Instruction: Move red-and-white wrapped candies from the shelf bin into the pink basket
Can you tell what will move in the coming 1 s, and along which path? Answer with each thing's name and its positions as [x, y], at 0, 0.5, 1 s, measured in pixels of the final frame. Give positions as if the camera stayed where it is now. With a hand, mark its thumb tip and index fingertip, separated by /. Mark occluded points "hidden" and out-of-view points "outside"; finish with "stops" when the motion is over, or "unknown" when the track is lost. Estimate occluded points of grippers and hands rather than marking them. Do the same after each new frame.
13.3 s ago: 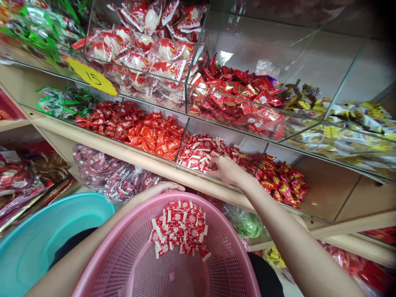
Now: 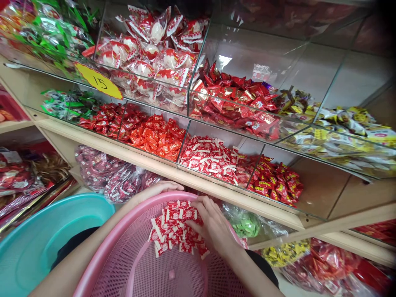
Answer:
right hand: [191, 219]/[189, 206] [198, 203]/[198, 191] [211, 167]/[217, 158]

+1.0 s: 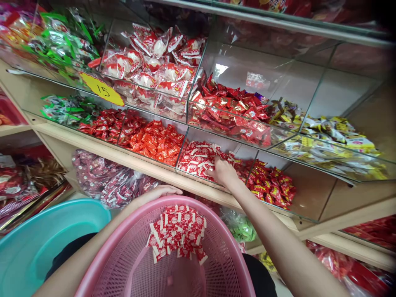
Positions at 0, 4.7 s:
right hand: [209, 171]/[214, 163] [209, 179]/[211, 181]

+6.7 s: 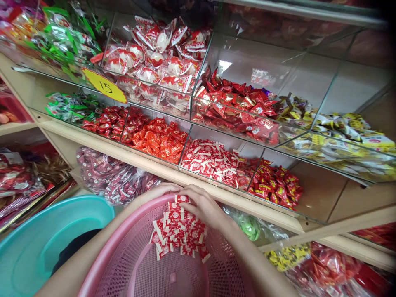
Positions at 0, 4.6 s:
right hand: [180, 206]/[175, 196] [213, 223]/[207, 219]

